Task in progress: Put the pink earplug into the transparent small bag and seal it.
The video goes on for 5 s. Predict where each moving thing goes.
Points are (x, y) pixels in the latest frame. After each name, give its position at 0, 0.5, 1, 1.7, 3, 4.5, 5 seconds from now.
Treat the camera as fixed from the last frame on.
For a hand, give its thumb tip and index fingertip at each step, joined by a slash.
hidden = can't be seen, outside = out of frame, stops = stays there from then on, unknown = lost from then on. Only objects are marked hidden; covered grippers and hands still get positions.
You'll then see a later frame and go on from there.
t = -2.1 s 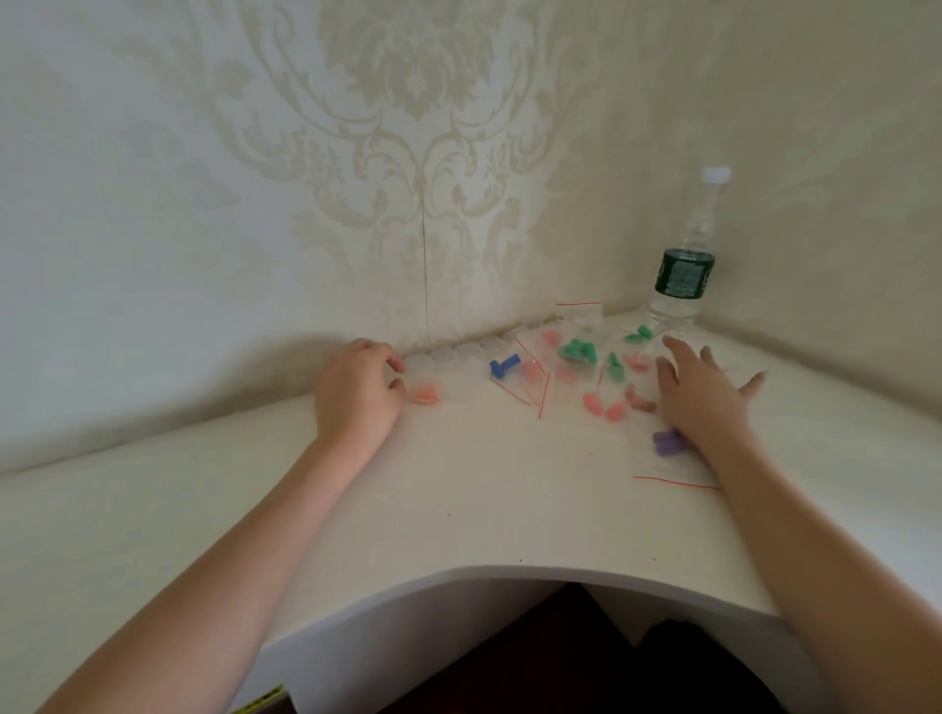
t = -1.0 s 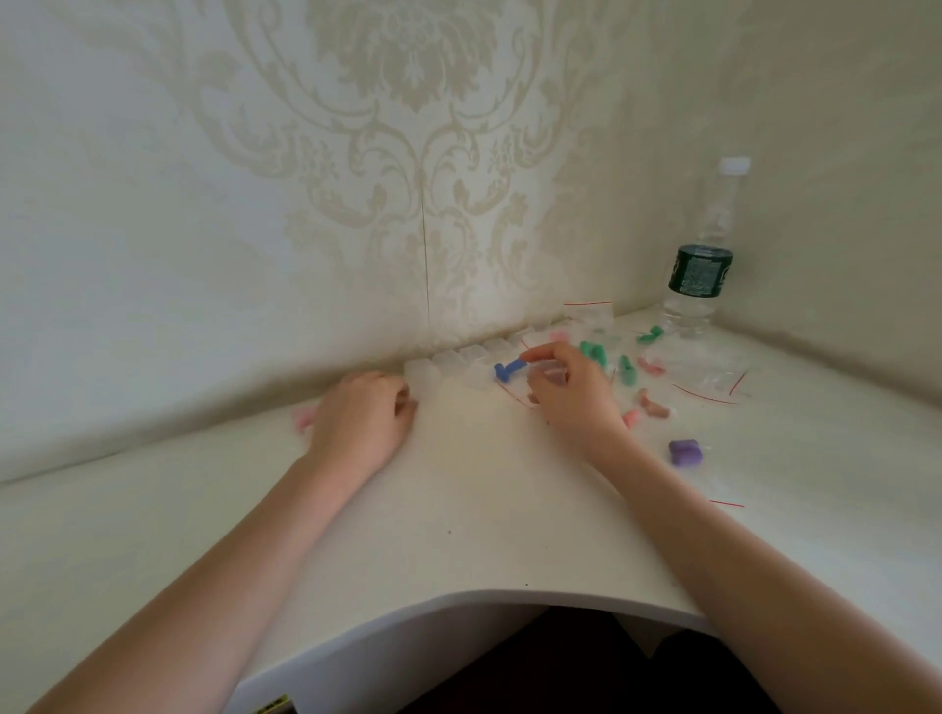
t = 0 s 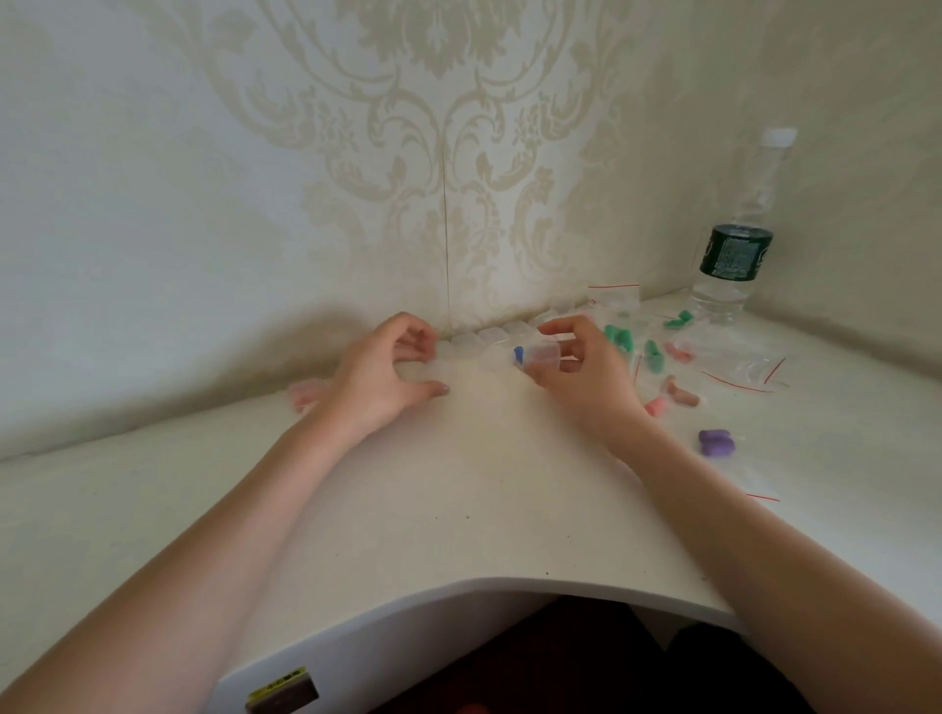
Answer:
pair of pink earplugs: (655, 406) hidden hidden (461, 412) hidden hidden (489, 344)
small clear zip bag: (635, 399) (635, 399) (582, 389) (472, 380) (493, 382) (495, 372) (508, 351)
small clear plastic case: (540, 353) (529, 333) hidden hidden hidden hidden hidden
left hand: (450, 393)/(437, 343) (443, 380)/(464, 355) (467, 391)/(485, 373) (494, 377)/(460, 338) (499, 367)/(493, 388) (486, 354)/(478, 386) (452, 339)/(453, 341)
right hand: (530, 354)/(540, 332) (556, 325)/(567, 311) (571, 390)/(583, 359) (504, 374)/(503, 377) (497, 386)/(506, 386) (530, 375)/(494, 366) (536, 376)/(505, 333)

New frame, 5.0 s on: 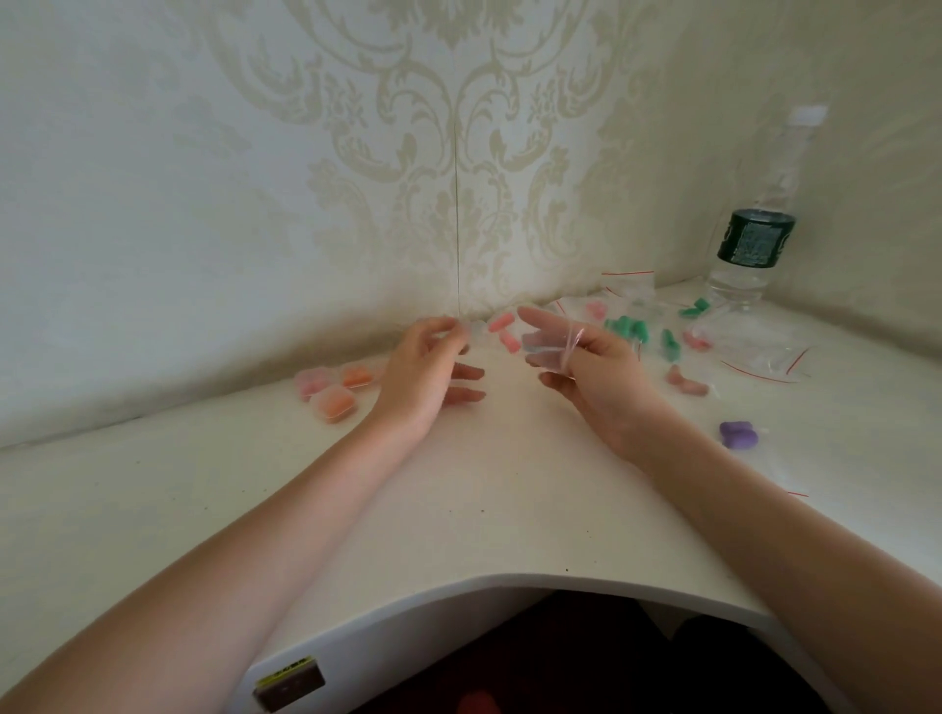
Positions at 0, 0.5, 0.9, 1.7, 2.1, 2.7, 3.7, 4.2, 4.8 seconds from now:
pair of pink earplugs: (505, 331) (503, 343) (510, 344) (531, 332) (546, 334) (519, 357) (520, 366) (510, 402) (510, 402)
small clear zip bag: (525, 339) (514, 350) (522, 346) (493, 334) (467, 339) (524, 331) stops
small clear plastic case: hidden hidden hidden hidden hidden hidden (458, 343) (482, 355) (484, 353)
left hand: (464, 326)/(465, 329) (504, 349)/(508, 346) (506, 359)/(495, 362) (450, 339)/(449, 340) (413, 339)/(412, 339) (467, 360)/(483, 359) (486, 357)/(459, 330) (498, 374)/(496, 339) (497, 373)/(482, 332)
right hand: (550, 365)/(519, 320) (511, 358)/(508, 353) (525, 347)/(525, 355) (527, 333)/(526, 340) (539, 332)/(545, 347) (514, 359)/(510, 356) (524, 366)/(509, 356) (532, 391)/(488, 385) (497, 355)/(492, 350)

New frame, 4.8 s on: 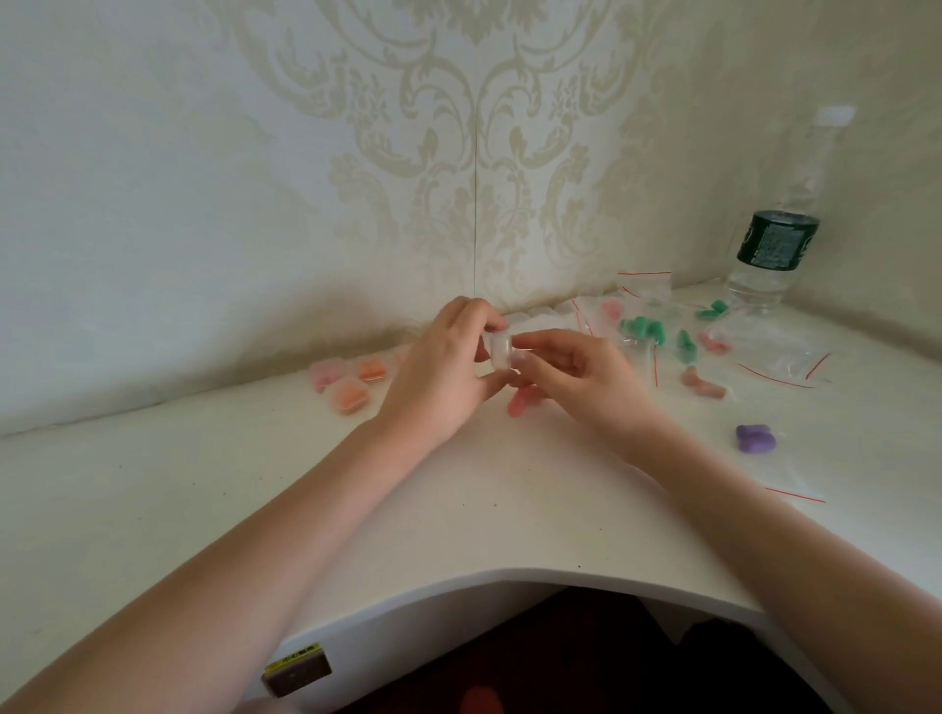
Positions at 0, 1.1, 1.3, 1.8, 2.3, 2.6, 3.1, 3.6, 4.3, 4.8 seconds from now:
pair of pink earplugs: (523, 399) (523, 399) (527, 396) (542, 338) (521, 352) (521, 361) (524, 357) (517, 379) (512, 364) (531, 345)
small clear plastic case: (499, 349) (472, 344) (450, 345) (471, 347) (496, 354) (507, 355) (509, 355) (518, 368) (512, 360) (531, 345)
left hand: (512, 369)/(497, 328) (484, 349)/(480, 328) (461, 333)/(466, 335) (466, 326)/(487, 327) (507, 317)/(506, 334) (509, 330)/(513, 356) (520, 357)/(522, 338) (518, 362)/(534, 343) (493, 371)/(524, 350) (537, 352)/(539, 334)
right hand: (513, 352)/(507, 347) (524, 346)/(524, 344) (502, 409)/(497, 397) (532, 344)/(548, 326) (509, 351)/(511, 348) (506, 360)/(520, 361) (510, 362)/(529, 352) (517, 357)/(528, 372) (502, 386)/(510, 351) (529, 339)/(529, 344)

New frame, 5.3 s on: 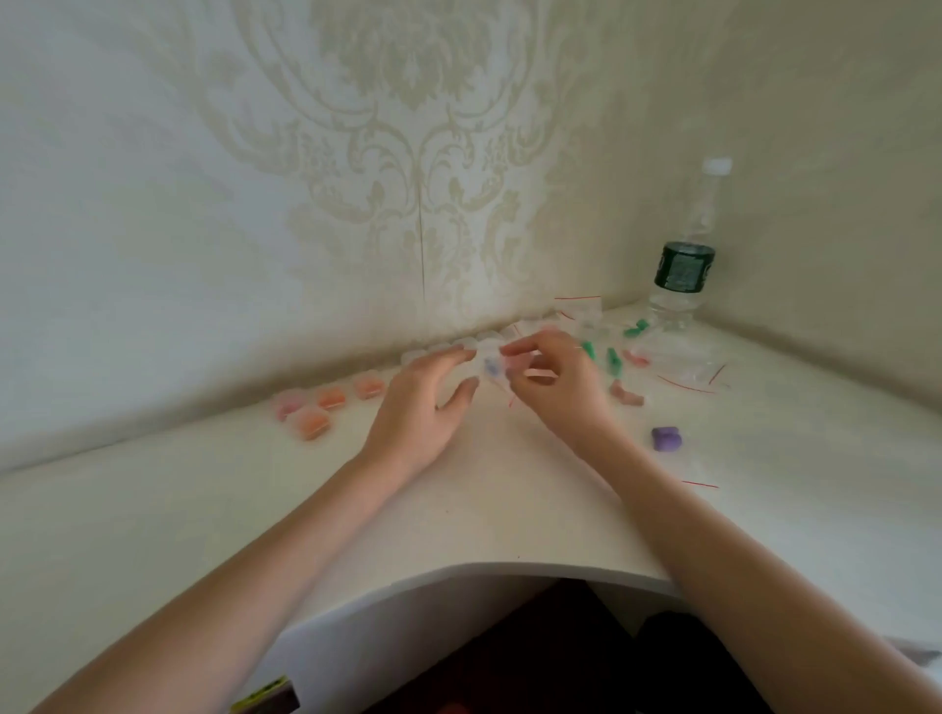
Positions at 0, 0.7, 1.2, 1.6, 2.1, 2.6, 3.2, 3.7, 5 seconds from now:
pair of pink earplugs: (517, 362) (372, 411) stops
pair of pink earplugs: hidden hidden (525, 361) (525, 361) (525, 361) (512, 360) (494, 359) (468, 356) (484, 377)
small clear zip bag: hidden (508, 349) (685, 350) (682, 352) stops
small clear zip bag: hidden hidden (522, 349) (522, 349) (522, 349) (507, 345) (490, 351) (482, 355) (484, 359)
zip bag with blue earplugs: (493, 367) (493, 367) (493, 367) (493, 367) (493, 367) (488, 367) (478, 368) hidden (484, 391)
small clear plastic case: (517, 362) (372, 411) stops
left hand: (476, 378)/(476, 354) (376, 416)/(366, 398) (648, 394)/(638, 364) (561, 389)/(572, 363) (478, 402)/(482, 391) (474, 353)/(476, 362) (474, 362)/(465, 369) (496, 375)/(479, 382) (485, 355)/(486, 366)
right hand: (511, 371)/(502, 355) (483, 372)/(483, 375) (668, 355)/(682, 369) (671, 323)/(678, 322) (512, 387)/(507, 385) (498, 345)/(519, 317) (474, 363)/(486, 345) (486, 354)/(473, 355) (495, 357)/(489, 365)

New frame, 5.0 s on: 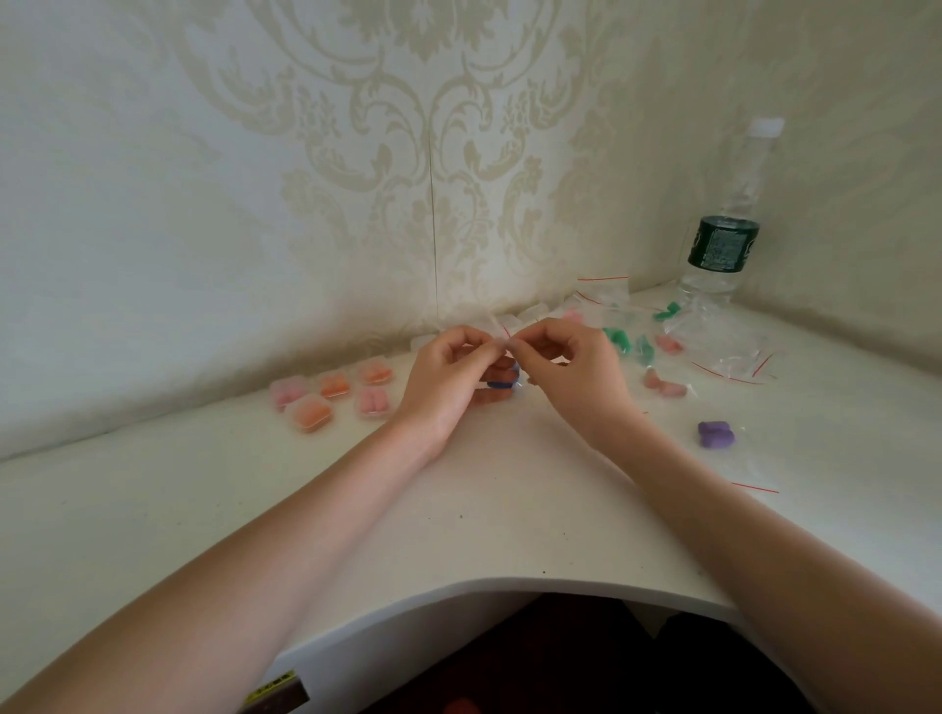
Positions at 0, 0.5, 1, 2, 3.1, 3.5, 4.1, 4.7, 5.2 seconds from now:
pair of pink earplugs: (502, 365) (513, 361) (524, 358) hidden hidden hidden hidden (487, 353) (497, 354)
small clear zip bag: (502, 346) (502, 351) (536, 328) (530, 346) (486, 351) (476, 344) (486, 384) (500, 341) (502, 351)
zip bag with blue earplugs: (502, 381) (501, 387) (526, 387) (525, 391) (518, 388) (529, 388) (533, 386) stops
left hand: (504, 341)/(505, 353) (504, 336)/(501, 360) (497, 358)/(502, 377) (508, 362)/(511, 380) (515, 364)/(484, 338) (510, 360)/(470, 335) (500, 386)/(482, 368) (472, 336)/(473, 332) (496, 355)/(477, 343)
right hand: (515, 343)/(508, 352) (513, 353)/(512, 356) (564, 316)/(567, 324) (545, 331)/(547, 339) (536, 334)/(521, 360) (508, 393)/(490, 390) (496, 387)/(491, 409) (539, 344)/(499, 315) (492, 359)/(484, 348)

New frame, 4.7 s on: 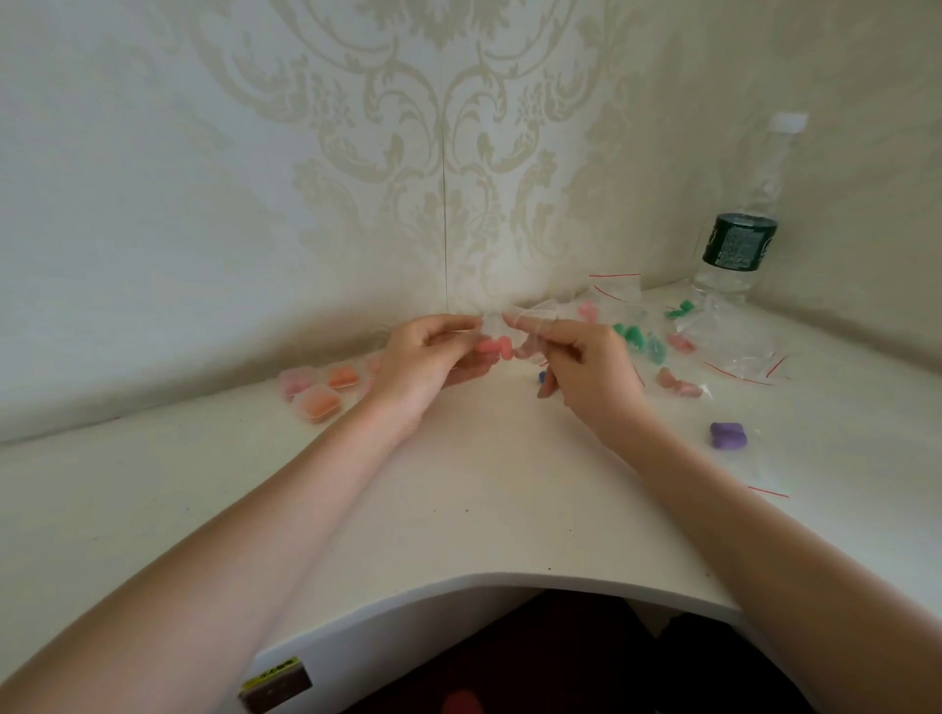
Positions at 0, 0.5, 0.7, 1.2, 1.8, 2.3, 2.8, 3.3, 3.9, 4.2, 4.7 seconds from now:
pair of pink earplugs: (496, 347) (506, 348) (512, 342) (566, 326) (555, 365) (575, 336) (569, 337) hidden hidden hidden hidden
small clear zip bag: (509, 336) (512, 346) (518, 342) (513, 366) (500, 348) (500, 348) hidden hidden hidden hidden hidden
small clear plastic case: (433, 338) (433, 338) (433, 338) (433, 338) (437, 328) (432, 310) (504, 343) (505, 350) (518, 336) (501, 342) (499, 338)
left hand: (481, 330)/(483, 326) (505, 349)/(486, 337) (495, 342)/(478, 336) (498, 379)/(504, 384) (449, 357)/(443, 325) (447, 315)/(420, 300) (521, 353)/(497, 321) (521, 372)/(513, 335) (519, 356)/(527, 332) (509, 348)/(515, 342) (502, 334)/(515, 329)
right hand: (549, 340)/(509, 309) (501, 354)/(494, 342) (509, 344)/(504, 338) (575, 338)/(567, 327) (573, 367)/(549, 351) (591, 375)/(563, 353) (566, 306)/(556, 325) (562, 352)/(525, 336) (507, 345)/(518, 330) (499, 348)/(501, 316) (504, 338)/(502, 304)

